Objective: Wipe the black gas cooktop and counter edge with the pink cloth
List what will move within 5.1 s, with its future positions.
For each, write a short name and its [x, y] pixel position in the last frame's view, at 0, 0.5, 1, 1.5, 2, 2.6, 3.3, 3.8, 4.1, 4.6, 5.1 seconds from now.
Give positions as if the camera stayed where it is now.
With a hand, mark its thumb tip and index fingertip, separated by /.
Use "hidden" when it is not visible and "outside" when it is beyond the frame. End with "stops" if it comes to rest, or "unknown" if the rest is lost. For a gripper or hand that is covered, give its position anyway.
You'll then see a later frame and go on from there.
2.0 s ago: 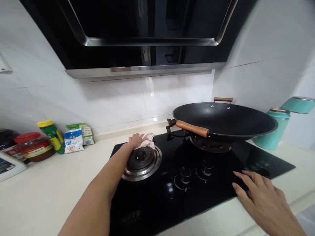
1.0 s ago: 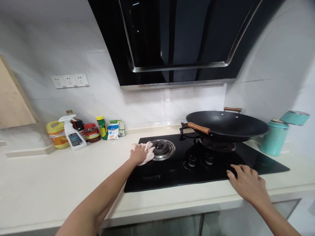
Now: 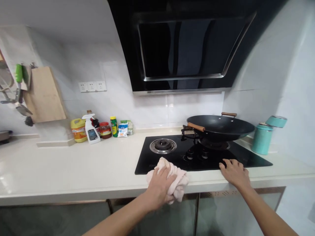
pink cloth: [170, 178] [165, 166] [159, 168] [160, 167] [161, 167] [162, 168] [131, 173] [161, 175] [172, 176] [129, 178] [154, 174]
left hand: [175, 197]/[178, 176] [167, 165]/[169, 159] [147, 153]/[148, 149] [173, 170]/[172, 162] unknown
right hand: [222, 162]/[224, 160] [222, 162]/[223, 159] [221, 162]/[223, 159] [222, 162]/[223, 159] [222, 163]/[224, 160] [222, 163]/[224, 160] [222, 164]/[225, 160] [222, 164]/[225, 160] [223, 164]/[226, 161] [223, 163]/[226, 160] [174, 175]/[174, 168]

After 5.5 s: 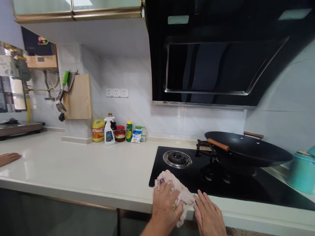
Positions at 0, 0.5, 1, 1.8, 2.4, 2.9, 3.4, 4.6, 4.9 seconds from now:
pink cloth: [174, 192] [152, 187] [184, 188] [183, 194] [240, 204] [244, 203] [248, 201] [257, 206] [193, 195]
left hand: [181, 201]/[180, 194] [163, 190]/[160, 182] [199, 201]/[197, 191] [164, 181]/[166, 180] [169, 187]/[170, 185] stops
right hand: [196, 209]/[193, 197] [195, 212]/[193, 200] [201, 215]/[198, 202] [181, 189]/[179, 182] [242, 197]/[241, 193] unknown

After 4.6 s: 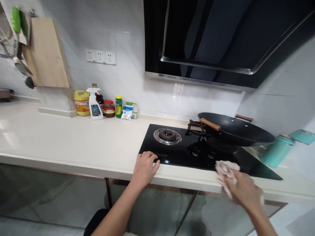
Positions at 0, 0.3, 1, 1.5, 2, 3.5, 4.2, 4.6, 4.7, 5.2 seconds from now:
pink cloth: [230, 177] [177, 168] [176, 154] [171, 161] [198, 165] [258, 175] [171, 167] [169, 166] [171, 159] [164, 147]
left hand: [157, 160]/[158, 159] [157, 160]/[157, 161] [156, 157]/[155, 154] [155, 158]/[155, 151] [156, 158]/[157, 157] [158, 158]/[157, 158] [155, 157]/[156, 157] [155, 156]/[157, 157] [155, 156]/[157, 156] [153, 154]/[153, 148]
right hand: [222, 175]/[223, 169] [174, 169]/[171, 160] [167, 149]/[168, 146] [168, 162]/[166, 156] [195, 162]/[196, 156] [257, 171]/[257, 168] [166, 174]/[165, 163] [167, 164]/[166, 155] [169, 157]/[168, 149] [160, 146]/[159, 141]

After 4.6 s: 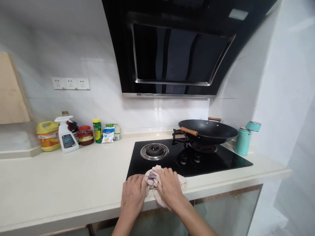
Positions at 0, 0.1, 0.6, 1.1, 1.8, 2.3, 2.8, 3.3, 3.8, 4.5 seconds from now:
pink cloth: [161, 184] [162, 176] [154, 164] [154, 175] [155, 160] [148, 159] [150, 164] [162, 182] [144, 167] [153, 188]
left hand: [144, 178]/[147, 178] [144, 178]/[147, 177] [143, 176]/[142, 169] [151, 176]/[150, 163] [161, 158]/[158, 153] [148, 158]/[147, 154] [161, 167]/[152, 161] [175, 185]/[169, 175] [153, 161]/[148, 157] [164, 202]/[162, 180]
right hand: [159, 182]/[156, 173] [160, 174]/[157, 166] [149, 165]/[147, 160] [167, 170]/[164, 165] [175, 177]/[174, 172] [176, 177]/[174, 173] [176, 176]/[174, 172] [179, 174]/[175, 172] [177, 174]/[175, 173] [177, 177]/[175, 174]

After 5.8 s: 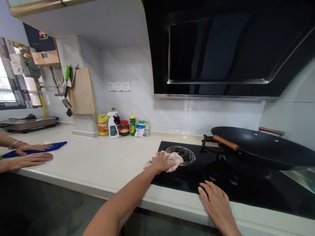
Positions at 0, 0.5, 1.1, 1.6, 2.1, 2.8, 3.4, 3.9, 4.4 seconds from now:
pink cloth: [166, 162] [163, 186] [162, 174] [156, 175] [156, 177] [170, 162] [190, 176] [173, 187] [168, 186]
left hand: [176, 163]/[170, 156] [169, 206]/[168, 182] [165, 171]/[164, 171] [162, 182]/[162, 175] [163, 179]/[163, 174] [182, 160]/[180, 159] [208, 184]/[206, 177] [182, 200]/[182, 188] [180, 194]/[179, 184]
right hand: [200, 190]/[199, 185] [199, 193]/[200, 186] [200, 194]/[201, 187] [199, 193]/[200, 186] [199, 194]/[200, 187] [199, 189]/[199, 184] [207, 188]/[212, 177] [204, 191]/[204, 184] [202, 192]/[202, 186]

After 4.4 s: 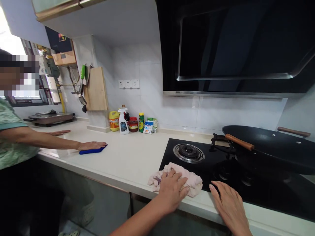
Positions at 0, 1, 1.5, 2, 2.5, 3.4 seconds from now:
pink cloth: [177, 180] [175, 190] [173, 192] [184, 178] [188, 173] [165, 165]
left hand: [189, 189]/[188, 180] [175, 217]/[181, 191] [177, 204]/[179, 191] [177, 157]/[174, 153] [215, 187]/[214, 178] [176, 167]/[174, 158]

